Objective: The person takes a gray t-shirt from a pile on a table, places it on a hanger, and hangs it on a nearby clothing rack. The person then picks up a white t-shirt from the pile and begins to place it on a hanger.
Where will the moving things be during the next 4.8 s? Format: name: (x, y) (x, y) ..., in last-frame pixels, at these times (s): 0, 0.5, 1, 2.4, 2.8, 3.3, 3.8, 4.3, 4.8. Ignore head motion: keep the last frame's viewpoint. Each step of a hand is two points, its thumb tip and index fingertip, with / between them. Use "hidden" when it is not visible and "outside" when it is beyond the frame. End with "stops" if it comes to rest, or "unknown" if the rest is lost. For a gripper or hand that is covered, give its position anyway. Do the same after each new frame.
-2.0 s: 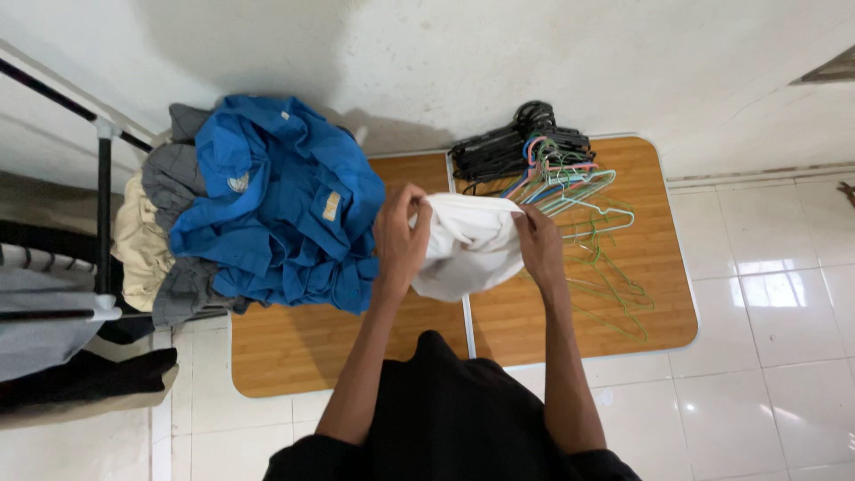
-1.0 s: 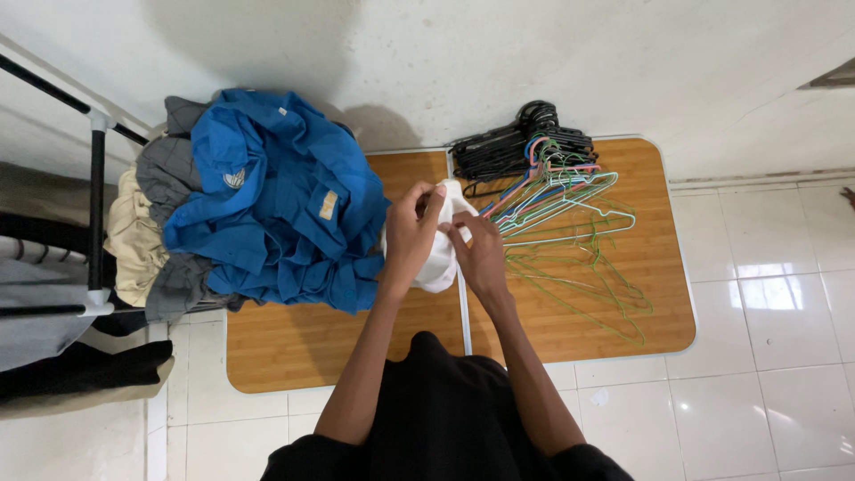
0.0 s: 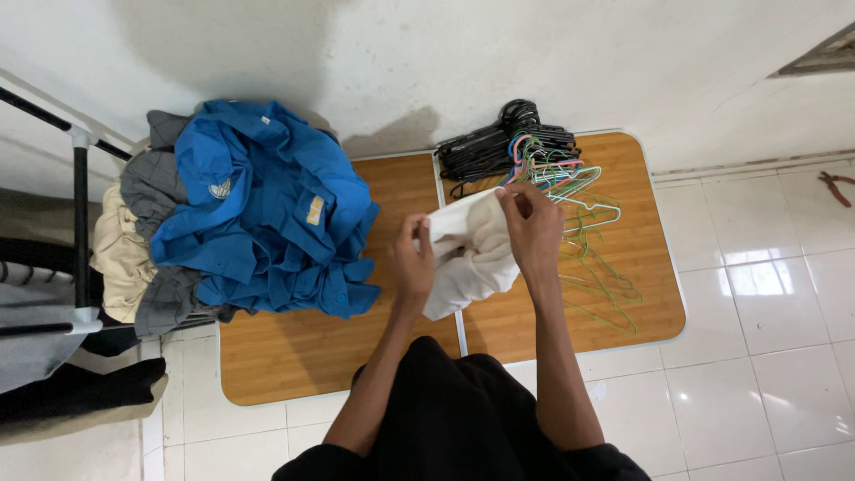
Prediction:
white t-shirt: (468, 251) (457, 248) (437, 253) (452, 253) (445, 252) (441, 247) (449, 239) (446, 236) (434, 241)
left hand: (426, 220)/(426, 219) (431, 200)/(430, 200) (429, 195)/(432, 194) (453, 216)/(448, 214) (447, 214)/(442, 207) (393, 216)/(397, 208) (455, 241)/(447, 218) (463, 231)/(462, 222) (432, 206)/(430, 203)
right hand: (501, 190)/(507, 191) (501, 204)/(506, 204) (458, 222)/(460, 221) (456, 238)/(461, 227) (456, 227)/(460, 223) (483, 213)/(485, 213) (482, 202)/(484, 203) (478, 206)/(479, 201) (462, 229)/(465, 218)

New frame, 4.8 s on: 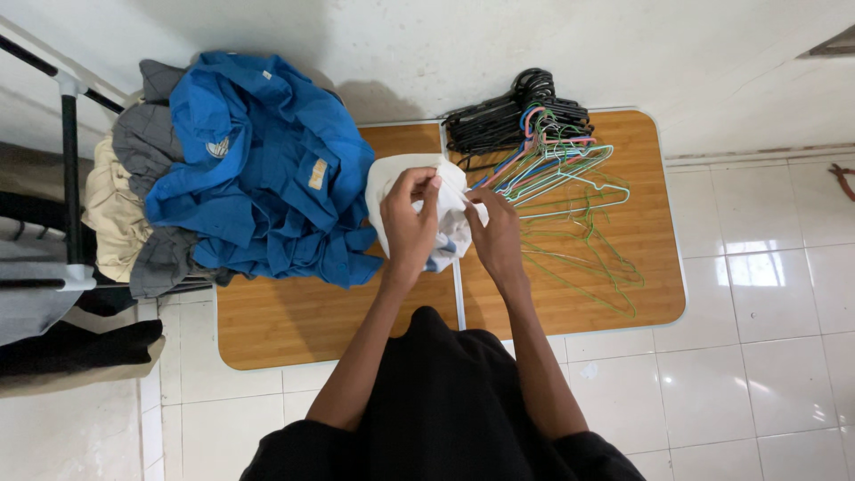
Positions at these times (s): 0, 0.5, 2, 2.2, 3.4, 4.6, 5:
white t-shirt: (438, 216) (462, 222) (442, 228) (444, 228) (422, 229) (465, 232) (447, 221)
left hand: (438, 179)/(436, 176) (413, 171)/(414, 171) (446, 209)/(447, 202) (431, 198)/(432, 189) (388, 173)/(389, 168) (479, 197)/(475, 172) (455, 184)/(446, 174)
right hand: (467, 205)/(470, 194) (499, 182)/(497, 184) (452, 211)/(459, 204) (462, 205)/(467, 197) (435, 212)/(443, 213) (477, 187)/(477, 184) (471, 224)/(463, 212)

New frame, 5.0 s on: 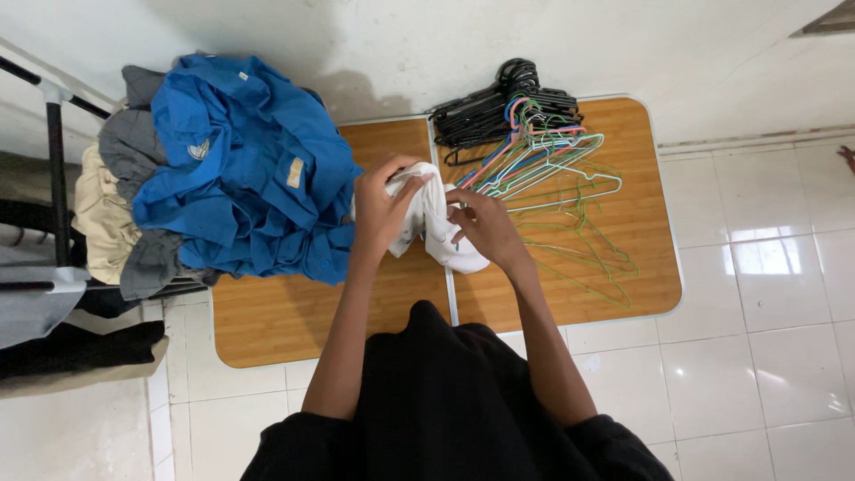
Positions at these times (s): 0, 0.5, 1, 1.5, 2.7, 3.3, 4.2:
white t-shirt: (425, 214) (430, 210) (445, 219) (447, 226) (447, 225) (447, 221) (438, 222)
left hand: (428, 176)/(418, 166) (388, 170)/(389, 167) (449, 190)/(441, 163) (464, 195)/(452, 189) (446, 202)/(441, 194) (435, 185)/(431, 183) (447, 208)/(436, 199)
right hand: (451, 215)/(443, 204) (471, 180)/(475, 173) (457, 171)/(461, 167) (467, 171)/(469, 168) (461, 179)/(463, 181) (463, 177)/(471, 180) (451, 175)/(453, 176)

